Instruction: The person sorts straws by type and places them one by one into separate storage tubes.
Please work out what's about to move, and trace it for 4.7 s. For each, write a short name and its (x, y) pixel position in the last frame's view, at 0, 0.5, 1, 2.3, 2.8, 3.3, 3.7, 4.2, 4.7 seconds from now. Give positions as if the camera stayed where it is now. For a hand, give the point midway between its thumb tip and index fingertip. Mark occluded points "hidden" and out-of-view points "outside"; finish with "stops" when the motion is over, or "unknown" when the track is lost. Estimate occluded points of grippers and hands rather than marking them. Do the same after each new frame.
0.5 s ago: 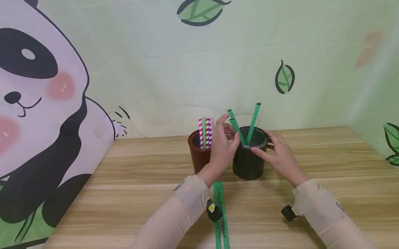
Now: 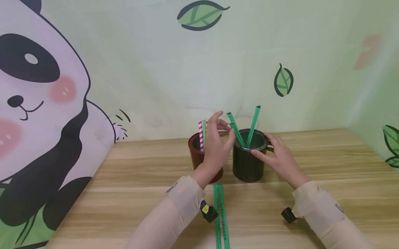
left hand: (224, 121) (222, 130) (218, 148) (217, 191) (216, 196) (217, 200) (217, 199) (214, 199) (213, 196)

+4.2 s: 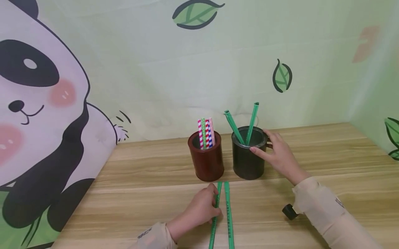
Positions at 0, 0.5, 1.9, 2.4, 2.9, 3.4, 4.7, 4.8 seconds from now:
green wrapped straw: (215, 219) (214, 217) (212, 191) (217, 175) (217, 142) (219, 110) (234, 123) (235, 126)
left hand: (215, 197) (214, 194) (213, 170) (215, 156) (213, 127) (212, 102) (227, 114) (228, 117)

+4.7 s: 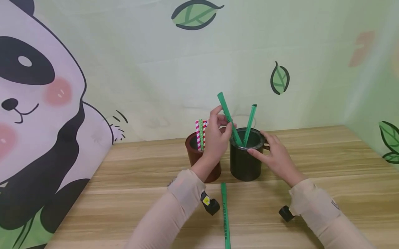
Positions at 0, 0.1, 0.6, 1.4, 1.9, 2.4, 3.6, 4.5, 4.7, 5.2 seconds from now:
green wrapped straw: (232, 124) (233, 127) (233, 134) (231, 129) stops
left hand: (225, 115) (226, 118) (226, 125) (213, 120) (219, 133) (225, 153) (223, 191) (225, 202) (224, 201) (221, 203)

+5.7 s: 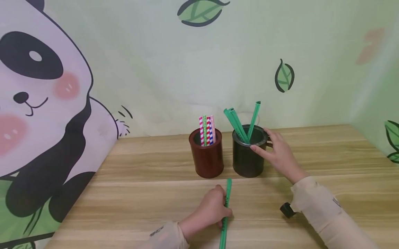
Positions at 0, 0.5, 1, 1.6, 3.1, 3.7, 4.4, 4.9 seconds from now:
green wrapped straw: (225, 216) (226, 213) (226, 200) (225, 174) (221, 103) (233, 118) (235, 123) (238, 127)
left hand: (223, 199) (224, 197) (223, 179) (222, 157) (218, 103) (228, 115) (232, 122) (232, 125)

